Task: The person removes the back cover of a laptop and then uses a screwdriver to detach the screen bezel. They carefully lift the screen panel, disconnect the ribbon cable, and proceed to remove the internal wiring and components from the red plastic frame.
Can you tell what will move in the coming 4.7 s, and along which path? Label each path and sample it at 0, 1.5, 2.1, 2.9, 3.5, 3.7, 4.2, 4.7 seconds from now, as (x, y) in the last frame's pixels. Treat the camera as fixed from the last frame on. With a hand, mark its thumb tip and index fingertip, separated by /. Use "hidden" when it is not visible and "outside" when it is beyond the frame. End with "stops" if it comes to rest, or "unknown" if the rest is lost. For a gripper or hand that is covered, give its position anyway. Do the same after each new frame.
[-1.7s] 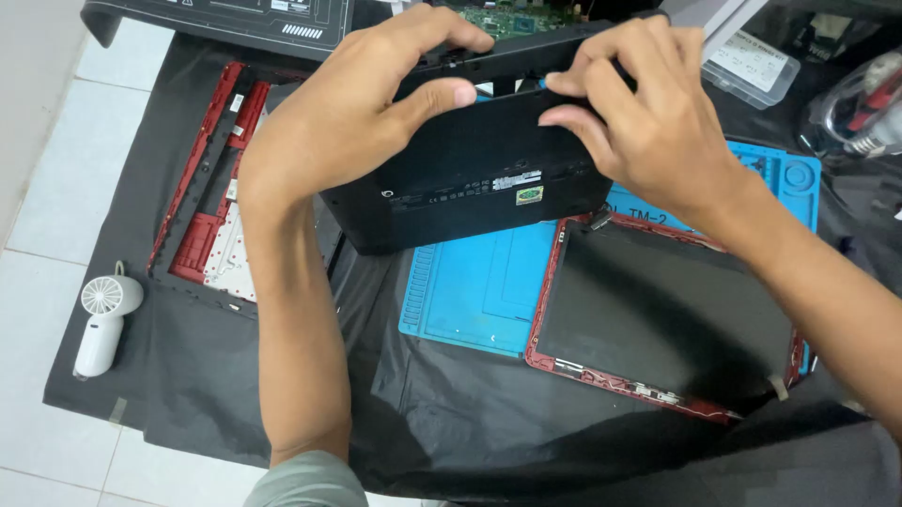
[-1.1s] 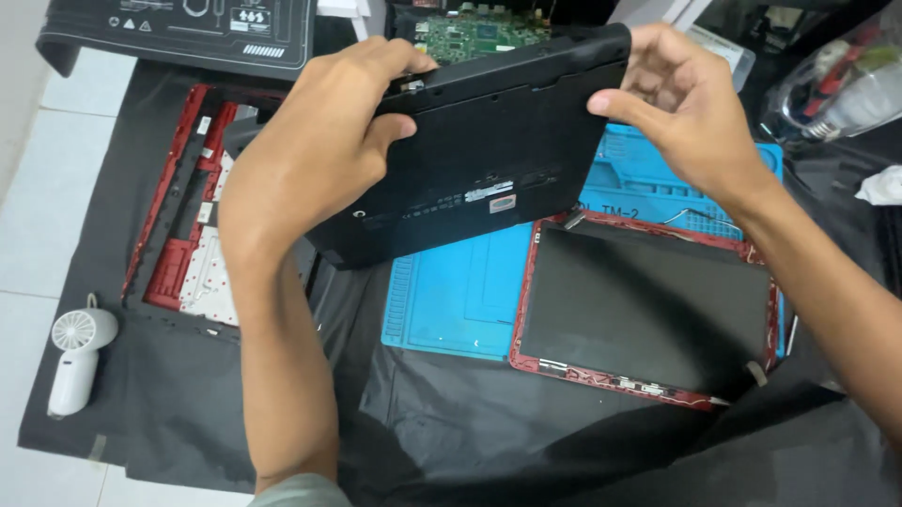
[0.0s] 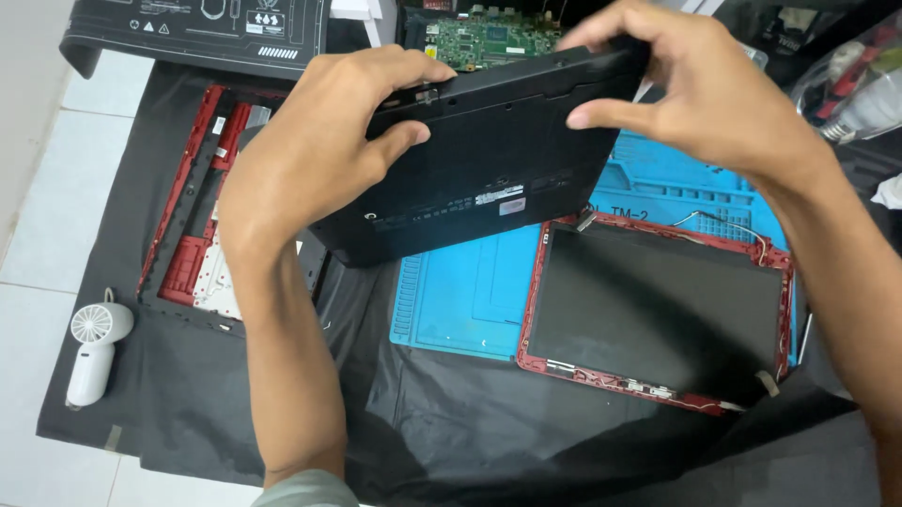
black laptop bottom cover: (472, 158) (483, 154) (461, 151) (443, 152) (443, 154) (446, 158) (459, 169) (462, 158)
left hand: (426, 133)/(442, 70) (430, 120)/(452, 60) (341, 149)/(335, 84) (339, 146)/(333, 76) (342, 138)/(341, 69) (341, 149)/(339, 89) (374, 136)/(343, 91) (378, 134)/(337, 87)
right hand: (575, 122)/(580, 47) (601, 157)/(586, 127) (599, 150)/(581, 107) (388, 201)/(361, 76) (367, 201)/(363, 74) (414, 170)/(371, 70) (437, 134)/(435, 68) (577, 136)/(589, 65)

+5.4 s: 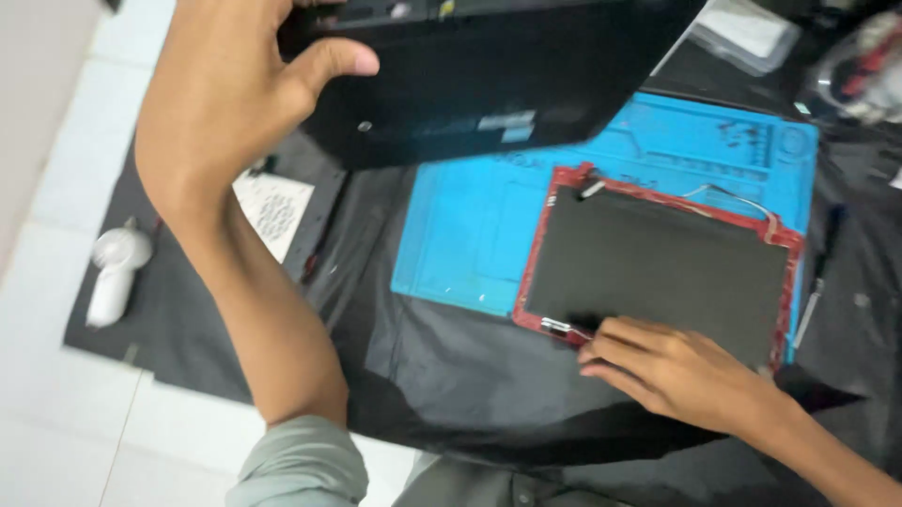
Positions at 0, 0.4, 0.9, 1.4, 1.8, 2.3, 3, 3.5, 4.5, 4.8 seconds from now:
black laptop bottom cover: (472, 77) (392, 181) (245, 182) stops
dark-handled screwdriver: (820, 275) (820, 275) (820, 275) (820, 275) (820, 275) outside outside outside (649, 154) (633, 167)
left hand: (357, 66)/(324, 13) (254, 316)/(233, 309) (272, 308)/(259, 282) (318, 264)/(308, 253) (539, 203)/(545, 173) (720, 140)/(723, 121) (723, 191)/(724, 172) (601, 156)/(604, 151) (537, 206)/(559, 204) (536, 209)/(558, 206)
right hand: (595, 376)/(593, 361) (581, 142)/(505, 163) (358, 122)/(342, 105) (524, 170)/(507, 139) outside outside outside (853, 166)/outside (625, 167)/(697, 119) (605, 183)/(662, 147)

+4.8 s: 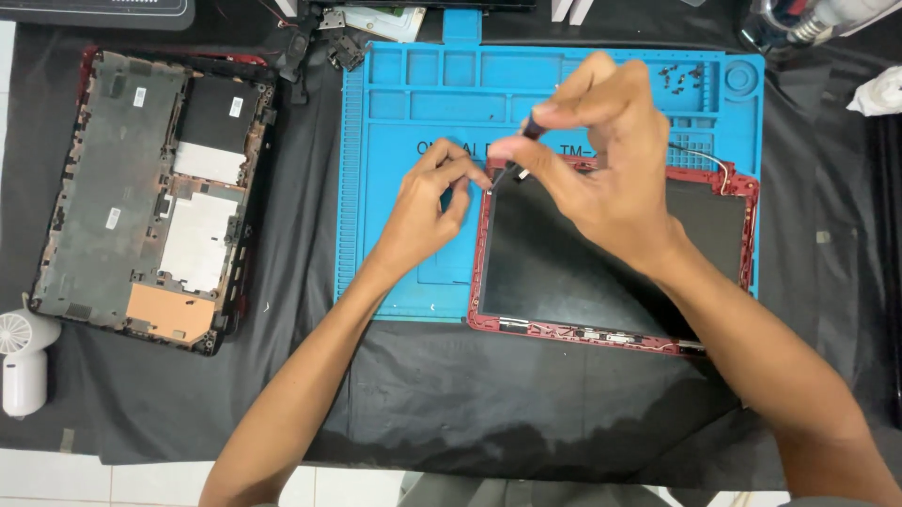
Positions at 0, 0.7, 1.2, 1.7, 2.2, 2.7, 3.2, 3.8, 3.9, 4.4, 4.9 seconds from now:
dark-handled screwdriver: (527, 137) (521, 137) (521, 125) (516, 124) (518, 124) (518, 122) (520, 113) outside (806, 15) (811, 179) (799, 178)
left hand: (461, 186)/(482, 179) (465, 187)/(482, 181) (467, 188)/(482, 179) (468, 189)/(482, 179) (470, 190)/(482, 179) (473, 190)/(486, 178) (475, 191)/(486, 177) (493, 185)/(486, 172) (494, 185)/(489, 171) (557, 157)/(544, 146) (681, 61)/(693, 56)
right hand: (512, 153)/(557, 108) (494, 158)/(549, 113) (508, 151)/(544, 96) (520, 132)/(547, 79) (512, 138)/(552, 98) (499, 154)/(542, 88) (521, 126)/(549, 70) (804, 22)/outside (796, 57)/outside (805, 145)/(823, 115) (802, 144)/(823, 112)

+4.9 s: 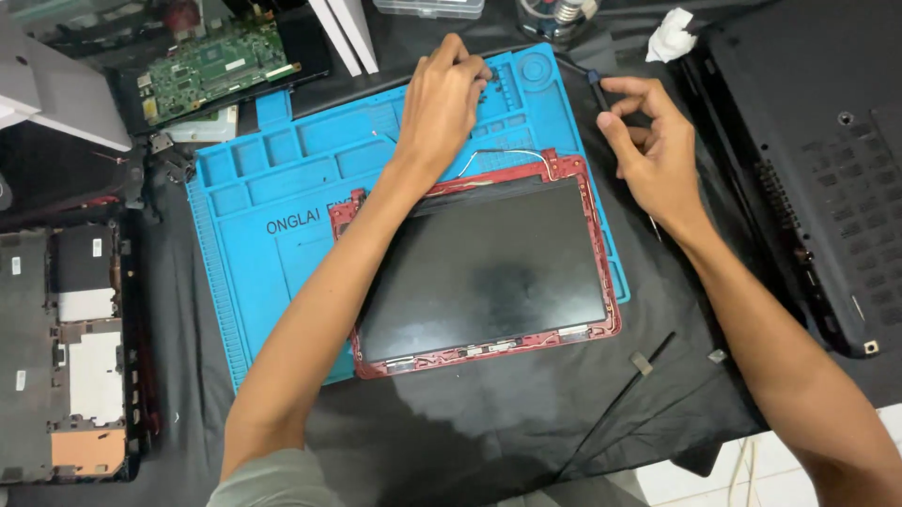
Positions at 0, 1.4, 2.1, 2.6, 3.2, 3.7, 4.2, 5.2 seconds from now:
red plastic laptop lid: (476, 270) (444, 236) (421, 235) stops
laptop screen panel: (476, 270) (444, 242) (418, 236) (414, 239) (408, 237) (408, 230) (400, 237) (252, 296)
thin black and white wires: (505, 151) hidden (286, 201) stops
left hand: (476, 82)/(483, 74) (371, 225)/(369, 221) (357, 261)/(327, 229) (325, 249)/(308, 215) (356, 246)/(345, 212) (357, 243)/(345, 211) (346, 236)/(328, 208) (188, 249)/(187, 217)
right hand: (602, 120)/(609, 86) (654, 100)/(651, 92) (560, 160)/(538, 162) (466, 177)/(452, 153) (466, 164)/(455, 159) (470, 148)/(454, 151) (446, 160)/(418, 137) (334, 204)/(326, 196)

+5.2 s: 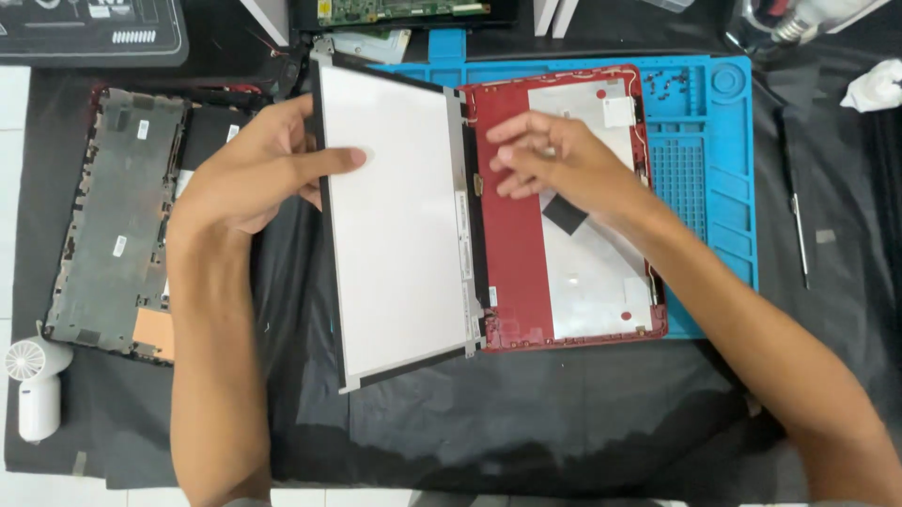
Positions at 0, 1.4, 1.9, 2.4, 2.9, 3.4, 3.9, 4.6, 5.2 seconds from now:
red plastic laptop lid: (564, 211) (564, 211) (564, 211) (564, 211) (564, 211) (564, 211) (564, 211) (554, 223) (540, 175)
laptop screen panel: (399, 223) (379, 193) (460, 171) (278, 228) (121, 219) (117, 225) (153, 239) stops
thin black and white wires: (425, 136) (425, 136) (425, 136) (425, 136) (425, 136) (425, 136) (425, 136) (446, 130) (439, 42)
left hand: (362, 157)/(361, 124) (325, 147)/(337, 99) (352, 106)/(371, 97) outside (60, 209)/(31, 184) (61, 209)/(44, 204) (207, 134)/(182, 116) (492, 181)/(442, 167) (463, 118)/(444, 88)
right hand: (506, 153)/(490, 143) (491, 179)/(492, 190) (523, 119)/(501, 119) (335, 177)/(334, 183) (143, 205)/(152, 192) (155, 214)/(199, 183) (395, 216)/(379, 198) (610, 115)/(615, 82) (708, 68)/(713, 31)

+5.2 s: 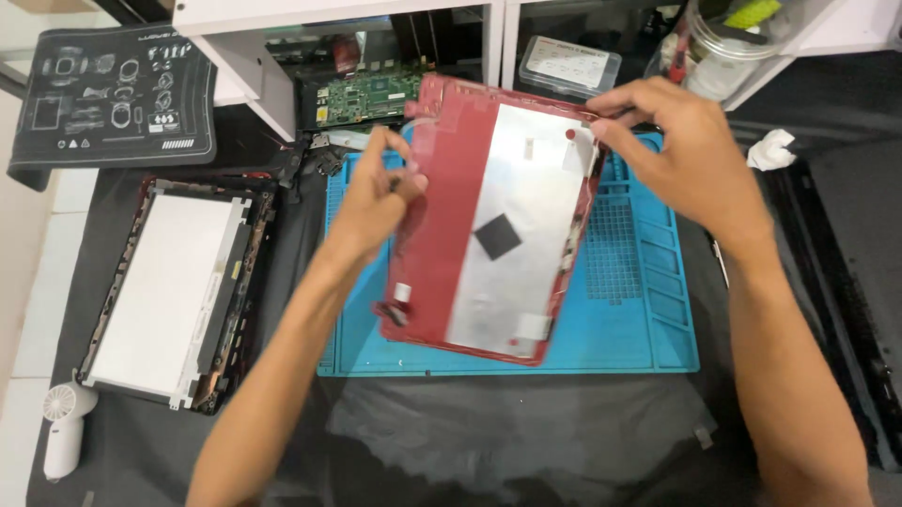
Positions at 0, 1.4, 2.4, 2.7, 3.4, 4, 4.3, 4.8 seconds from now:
red plastic laptop lid: (493, 223) (438, 198) (441, 195) (439, 194) (437, 194) (438, 194) (442, 198) (560, 165)
thin black and white wires: (409, 127) (551, 140) (563, 140) (558, 142) (563, 154) (568, 152) (574, 149) (588, 90)
left hand: (427, 181)/(409, 159) (524, 148)/(549, 100) (563, 150)/(554, 144) (564, 145)/(557, 131) (576, 144)/(569, 141) (574, 149)/(570, 135) (573, 146)/(573, 131) (545, 117)/(543, 107)
right hand: (596, 128)/(597, 102) (581, 157)/(574, 121) (583, 151)/(577, 112) (579, 152)/(574, 112) (582, 150)/(575, 108) (583, 165)/(571, 115) (573, 202)/(564, 108) (678, 71)/(696, 48)

